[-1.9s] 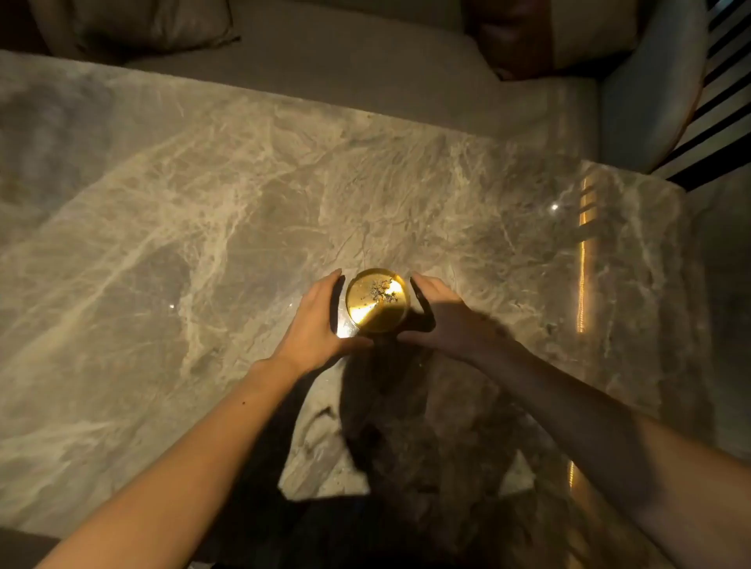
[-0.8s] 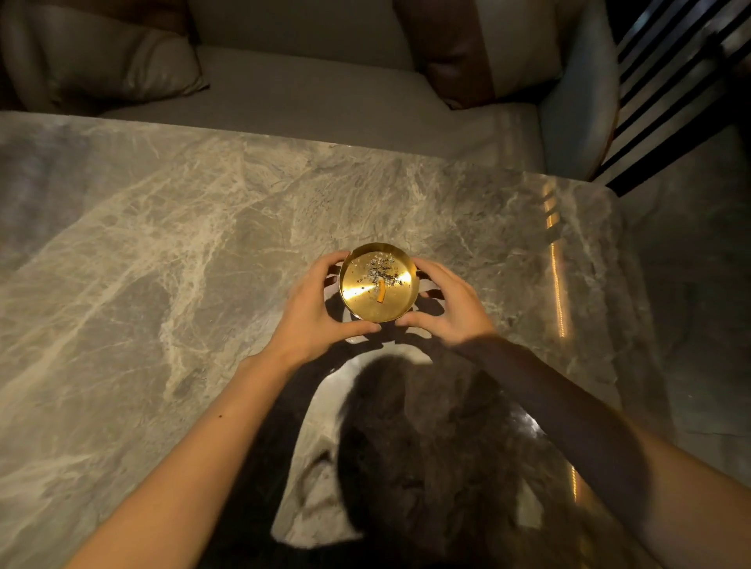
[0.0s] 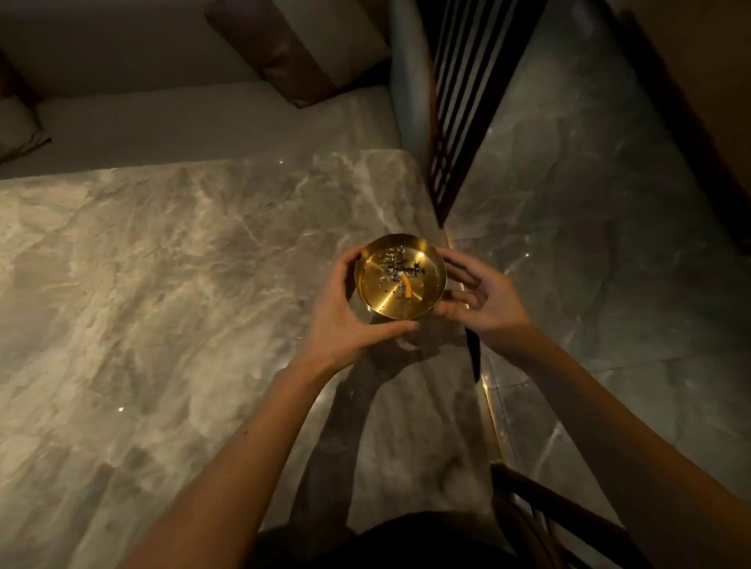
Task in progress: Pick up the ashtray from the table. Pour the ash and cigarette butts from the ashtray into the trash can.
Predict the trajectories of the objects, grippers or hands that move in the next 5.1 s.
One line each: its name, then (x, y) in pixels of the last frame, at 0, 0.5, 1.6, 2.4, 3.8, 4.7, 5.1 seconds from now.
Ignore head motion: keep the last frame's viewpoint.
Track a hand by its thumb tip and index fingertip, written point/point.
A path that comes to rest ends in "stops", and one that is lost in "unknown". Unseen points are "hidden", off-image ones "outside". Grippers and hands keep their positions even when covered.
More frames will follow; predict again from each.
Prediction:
round gold metal ashtray: (400, 277) (508, 302) (516, 328) (478, 333) (476, 321) (486, 323) (477, 321)
left hand: (423, 328)/(379, 248) (535, 341)/(486, 276) (545, 345)/(497, 319) (499, 333)/(470, 334) (468, 308)/(479, 329) (487, 347)/(472, 305) (487, 340)/(465, 307)
right hand: (439, 312)/(442, 254) (542, 328)/(533, 288) (539, 330)/(523, 318) (497, 335)/(488, 328) (475, 339)/(478, 303) (489, 342)/(481, 303) (486, 330)/(486, 296)

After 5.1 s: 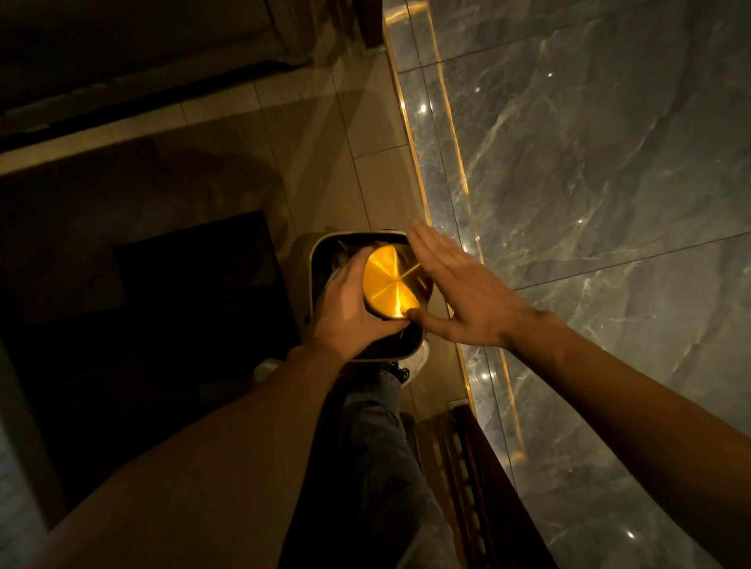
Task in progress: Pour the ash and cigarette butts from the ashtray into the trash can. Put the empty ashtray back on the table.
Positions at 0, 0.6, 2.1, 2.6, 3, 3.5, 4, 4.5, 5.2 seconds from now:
round gold metal ashtray: (395, 282) (384, 281) (389, 283) (389, 279) (390, 278) (391, 282) (413, 279) (429, 307) hidden
left hand: (412, 323)/(374, 247) (408, 321)/(366, 251) (406, 322)/(365, 251) (407, 318)/(361, 248) (409, 316)/(362, 246) (410, 323)/(368, 254) (420, 282)/(398, 285) (374, 243)/(409, 298) unknown
right hand: (407, 309)/(411, 229) (395, 314)/(390, 258) (413, 341)/(392, 274) (433, 334)/(396, 272) (431, 328)/(395, 267) (430, 327)/(394, 262) (453, 263)/(433, 246) (483, 256)/(458, 264) unknown

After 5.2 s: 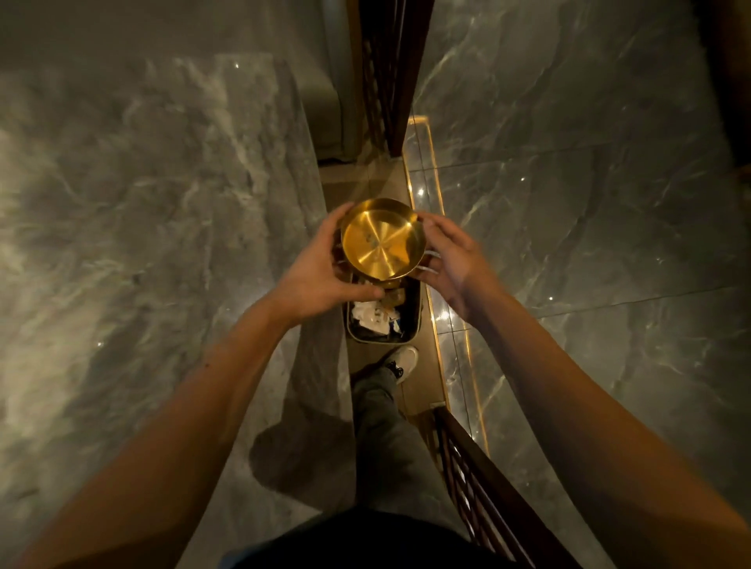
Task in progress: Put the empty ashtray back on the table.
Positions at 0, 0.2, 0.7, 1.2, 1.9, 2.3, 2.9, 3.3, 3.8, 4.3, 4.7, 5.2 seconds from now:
round gold metal ashtray: (383, 241) (319, 236) (161, 274) (35, 315) outside outside outside outside outside outside outside outside
left hand: (380, 297)/(359, 210) (319, 299)/(293, 208) (162, 353)/(119, 248) (63, 387)/outside outside outside outside outside outside outside outside outside
right hand: (426, 223)/(410, 216) (370, 222)/(352, 210) (227, 276)/(215, 241) (117, 350)/(80, 260) outside outside outside outside outside outside outside outside

